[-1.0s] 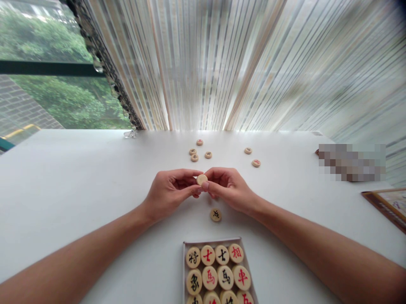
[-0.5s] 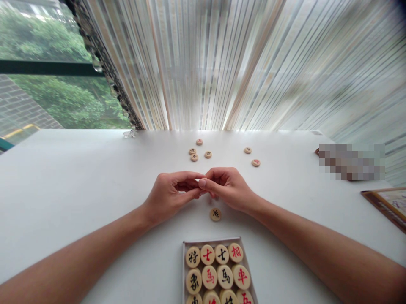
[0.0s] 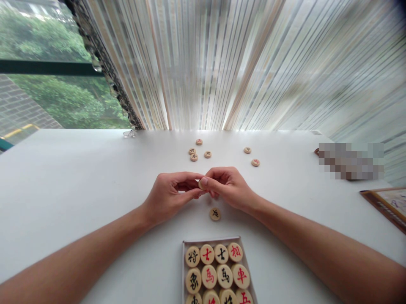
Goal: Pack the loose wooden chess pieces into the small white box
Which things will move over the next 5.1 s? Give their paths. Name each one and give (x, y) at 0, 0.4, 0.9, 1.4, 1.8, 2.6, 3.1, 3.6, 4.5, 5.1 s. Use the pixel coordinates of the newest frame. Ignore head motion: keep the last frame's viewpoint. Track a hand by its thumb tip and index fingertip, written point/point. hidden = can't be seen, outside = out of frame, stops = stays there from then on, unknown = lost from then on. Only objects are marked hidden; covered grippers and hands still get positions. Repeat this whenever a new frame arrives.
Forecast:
round wooden chess piece with red 兵: (201, 183) (201, 180) (202, 179) (200, 178) (201, 181) (219, 178) (261, 271) outside (247, 303) (246, 303)
left hand: (206, 192)/(209, 179) (204, 189)/(205, 177) (205, 189)/(204, 173) (199, 183)/(198, 178) (197, 184)/(200, 182) (194, 182)/(201, 179) (196, 182)/(202, 178) (196, 182)/(202, 178) (196, 183)/(202, 179) (195, 177)/(198, 171)
right hand: (196, 186)/(204, 190) (199, 188)/(202, 187) (199, 185)/(202, 185) (200, 182)/(196, 176) (197, 192)/(198, 180) (213, 188)/(219, 177) (263, 286)/(262, 268) outside outside (230, 185)/(231, 186)

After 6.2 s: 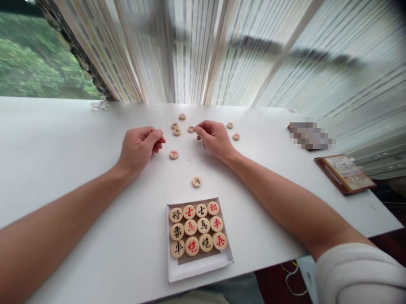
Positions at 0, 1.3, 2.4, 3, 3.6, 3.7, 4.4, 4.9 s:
round wooden chess piece with black 卒: (190, 129) (190, 129) (190, 136) (173, 143) (159, 129) (160, 130) (142, 123) (148, 128)
left hand: (162, 132)/(164, 143) (160, 132)/(163, 144) (162, 133)/(164, 145) (175, 142)/(174, 147) (164, 128)/(162, 131) (164, 129)/(162, 131) (145, 124)/(140, 125) (152, 129)/(149, 125)
right hand: (195, 128)/(196, 134) (194, 136)/(189, 126) (190, 140)/(189, 136) (176, 149)/(175, 144) (214, 116)/(210, 120) (202, 126)/(202, 134) (194, 139)/(209, 150) (192, 144)/(207, 155)

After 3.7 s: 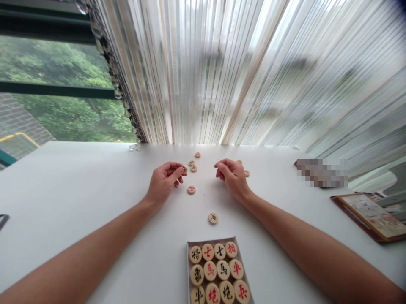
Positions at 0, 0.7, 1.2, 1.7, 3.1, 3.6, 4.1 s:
round wooden chess piece with black 卒: (185, 169) (171, 163) (175, 167) (184, 180) (201, 191) stops
left hand: (188, 169)/(184, 168) (173, 164)/(168, 163) (178, 168)/(174, 164) (186, 180)/(184, 177) (204, 192)/(201, 188) stops
right hand: (218, 165)/(218, 171) (211, 176)/(224, 186) (210, 181)/(223, 191) (212, 176)/(222, 188) (203, 189)/(206, 195) (203, 191)/(204, 196) (196, 193)/(200, 191)

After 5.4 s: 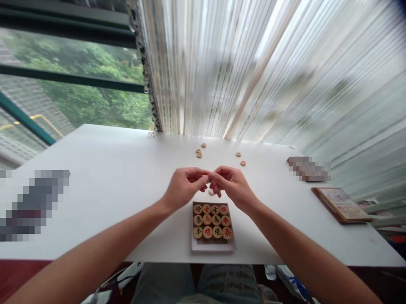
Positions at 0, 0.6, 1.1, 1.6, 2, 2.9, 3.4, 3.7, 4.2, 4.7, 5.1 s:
round wooden chess piece with black 卒: (209, 177) (223, 244) (222, 248) (221, 243) (220, 241) (216, 244) (213, 230) (223, 218) (205, 227) (206, 231) (208, 239)
left hand: (213, 178)/(215, 176) (219, 248)/(224, 237) (216, 259)/(221, 241) (215, 251)/(219, 238) (223, 250)/(223, 232) (215, 253)/(216, 237) (209, 246)/(212, 222) (204, 237)/(205, 209) (203, 225)/(205, 225) (204, 236)/(207, 225) (205, 247)/(209, 231)
right hand: (207, 175)/(211, 181) (221, 246)/(217, 243) unknown

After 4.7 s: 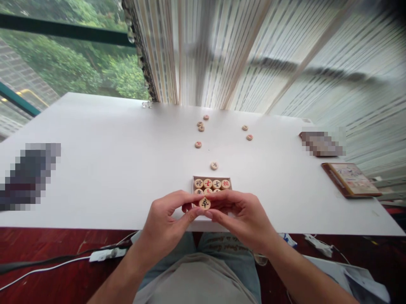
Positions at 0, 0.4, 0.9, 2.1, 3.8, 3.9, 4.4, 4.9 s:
round wooden chess piece with black 卒: (204, 203) (205, 211) (206, 215) (197, 215) stops
left hand: (202, 209)/(206, 198) (203, 218)/(207, 204) (190, 211)/(195, 205) (190, 209)/(192, 209) (245, 98)/(246, 103) (204, 95)/(205, 101) (181, 125)/(181, 128) (182, 127)/(182, 129)
right hand: (205, 213)/(202, 201) (207, 218)/(206, 208) (210, 218)/(207, 215) (200, 215)/(205, 225) (228, 134)/(226, 137) (227, 131)/(224, 133) (211, 127)/(211, 127) (197, 123)/(200, 126)

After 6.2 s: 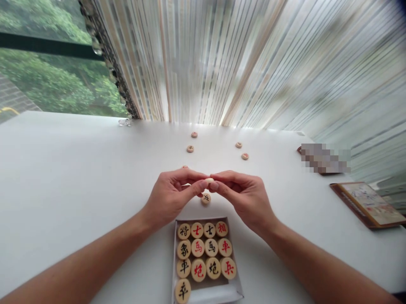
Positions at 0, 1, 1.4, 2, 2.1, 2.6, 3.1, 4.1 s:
left hand: (211, 184)/(214, 180) (212, 184)/(216, 176) (215, 197)/(222, 180) (213, 187)/(217, 180) (214, 191)/(218, 181) (214, 188)/(214, 180) (215, 189)/(209, 182) (211, 187)/(213, 178)
right hand: (209, 189)/(210, 180) (208, 192)/(208, 178) (209, 194)/(215, 186) (206, 199)/(212, 184) (208, 196)/(213, 185) (210, 187)/(208, 178) (207, 198)/(208, 178) (208, 195)/(208, 178)

